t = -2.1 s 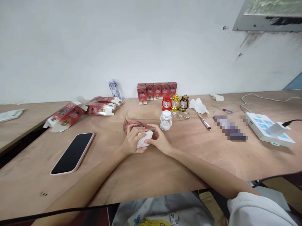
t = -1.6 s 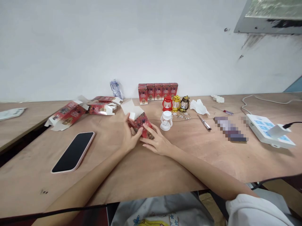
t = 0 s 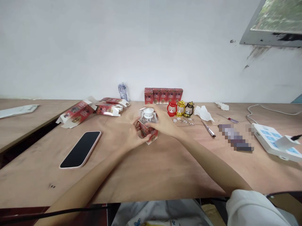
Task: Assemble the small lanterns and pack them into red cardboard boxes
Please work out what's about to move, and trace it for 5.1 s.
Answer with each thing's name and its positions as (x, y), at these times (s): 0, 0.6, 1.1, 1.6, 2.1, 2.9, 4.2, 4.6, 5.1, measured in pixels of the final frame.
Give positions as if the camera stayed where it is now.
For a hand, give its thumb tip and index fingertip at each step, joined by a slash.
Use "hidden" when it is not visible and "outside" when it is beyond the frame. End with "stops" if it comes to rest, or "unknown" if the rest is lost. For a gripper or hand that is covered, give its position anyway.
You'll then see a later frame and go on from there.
red cardboard box: (148, 131) (151, 133) (153, 137) (154, 139) (154, 139) (158, 127) (157, 99) stops
small white lantern: (149, 117) (150, 125) (151, 132) hidden hidden hidden hidden hidden hidden
small red lantern: (172, 109) (172, 109) (172, 109) (172, 109) (172, 109) (172, 109) (173, 110) (163, 111) (148, 134)
left hand: (151, 134)/(142, 117) (151, 137)/(151, 119) (151, 140)/(154, 127) (155, 142)/(154, 121) (155, 141)/(155, 127) (157, 144)/(155, 130) (155, 144)/(155, 134) (156, 144)/(154, 130) (155, 138)/(151, 129)
right hand: (147, 123)/(145, 106) (153, 125)/(148, 109) (161, 121)/(160, 103) (157, 127)/(153, 114) (157, 130)/(149, 126) (158, 129)/(154, 119) (167, 98)/(170, 98) (165, 98)/(165, 104) (155, 126)/(153, 128)

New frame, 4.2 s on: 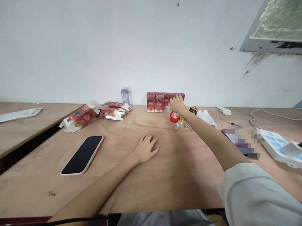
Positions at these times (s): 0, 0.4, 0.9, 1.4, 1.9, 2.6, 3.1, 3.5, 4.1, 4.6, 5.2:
small red lantern: (175, 115) (165, 116) (153, 139) (153, 139) (153, 139) (153, 138) (152, 137) (153, 137) (152, 137) (152, 138) (152, 133)
left hand: (158, 150)/(157, 139) (159, 149)/(157, 135) (158, 143)/(154, 133) (156, 142)/(154, 132) (155, 141)/(154, 132) (154, 141)/(153, 131) (154, 140)/(153, 131) (153, 140)/(153, 131) (153, 140)/(153, 131) (152, 139)/(153, 131) (154, 138)/(145, 129)
right hand: (169, 103)/(172, 103) (168, 103)/(168, 109) (158, 131)/(156, 132) (169, 133)/(170, 127) (168, 133)/(167, 126) (169, 131)/(169, 126) (172, 132)/(168, 130) (173, 132)/(170, 130) (173, 133)/(173, 134) (174, 135)/(175, 134) (178, 134)/(177, 136)

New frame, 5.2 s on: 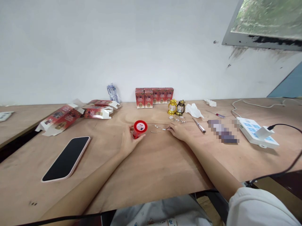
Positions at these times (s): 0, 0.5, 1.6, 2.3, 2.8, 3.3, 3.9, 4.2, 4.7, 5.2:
small red lantern: (139, 129) (147, 134) (144, 132) (145, 133) (145, 133) (145, 134) (140, 132) (135, 135) stops
silver button battery: (157, 127) hidden hidden (158, 127) (159, 124) (151, 132) hidden hidden hidden hidden
left hand: (144, 135)/(135, 126) (148, 139)/(145, 130) (141, 137)/(143, 128) (140, 139)/(143, 129) (140, 139)/(143, 129) (141, 139)/(144, 129) (135, 127)/(139, 128) (133, 128)/(136, 131) stops
right hand: (168, 129)/(167, 130) (165, 125)/(166, 126) (163, 127)/(160, 127) (158, 127)/(158, 127) (159, 125)/(159, 126) (156, 131)/(151, 132) (159, 126)/(157, 125) (156, 126)/(155, 125) (156, 127)/(155, 125) (156, 122)/(159, 120)

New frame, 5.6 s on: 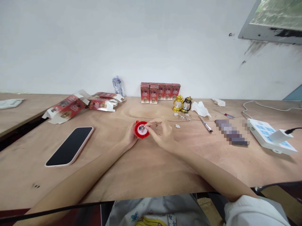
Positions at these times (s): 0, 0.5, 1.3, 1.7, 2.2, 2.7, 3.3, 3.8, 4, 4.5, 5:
small white battery cover: (177, 126) (177, 126) (168, 123) (163, 121) (145, 127) (145, 125) (147, 123) hidden hidden hidden hidden
right hand: (148, 127)/(149, 124) (148, 132)/(143, 133) (176, 128)/(176, 126) (166, 126)/(163, 125) (148, 131)/(144, 133) (148, 128)/(144, 129) (144, 125)/(149, 116) (146, 136)/(148, 128) (148, 138)/(149, 131) stops

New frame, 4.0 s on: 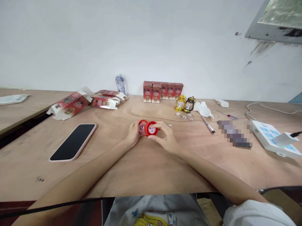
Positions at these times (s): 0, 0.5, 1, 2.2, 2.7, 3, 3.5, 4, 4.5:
small clear plastic tab: (170, 126) (170, 126) (170, 126) (169, 124) (166, 122) (160, 126) (159, 127) hidden hidden
right hand: (150, 137)/(151, 130) (150, 136)/(151, 130) (150, 135)/(151, 130) (173, 124)/(168, 121) (168, 122)/(166, 120) (163, 128)/(161, 128) (162, 129)/(159, 129) (161, 132)/(156, 131) (161, 132)/(156, 131)

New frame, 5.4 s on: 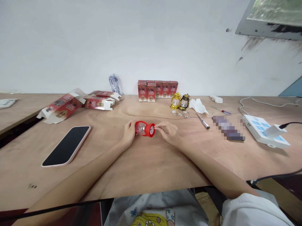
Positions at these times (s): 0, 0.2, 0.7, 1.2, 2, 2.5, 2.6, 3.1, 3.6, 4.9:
small red lantern: (143, 129) (143, 128) (144, 129) (144, 130) (144, 128) (142, 123) (138, 123) (127, 120) (139, 135) (144, 140)
left hand: (137, 118)/(139, 125) (136, 117)/(138, 125) (138, 118)/(138, 126) (138, 119)/(139, 126) (137, 119)/(137, 125) (138, 117)/(137, 117) (134, 115)/(134, 116) (126, 109)/(126, 110) (148, 125)/(147, 127) (154, 132)/(151, 134)
right hand: (158, 128)/(155, 128) (156, 131)/(154, 131) (159, 129)/(157, 131) (160, 131)/(158, 135) (159, 128)/(159, 133) (158, 129)/(155, 127) (159, 128)/(156, 125) (159, 125)/(156, 125) (159, 122)/(160, 121) (162, 124)/(158, 123)

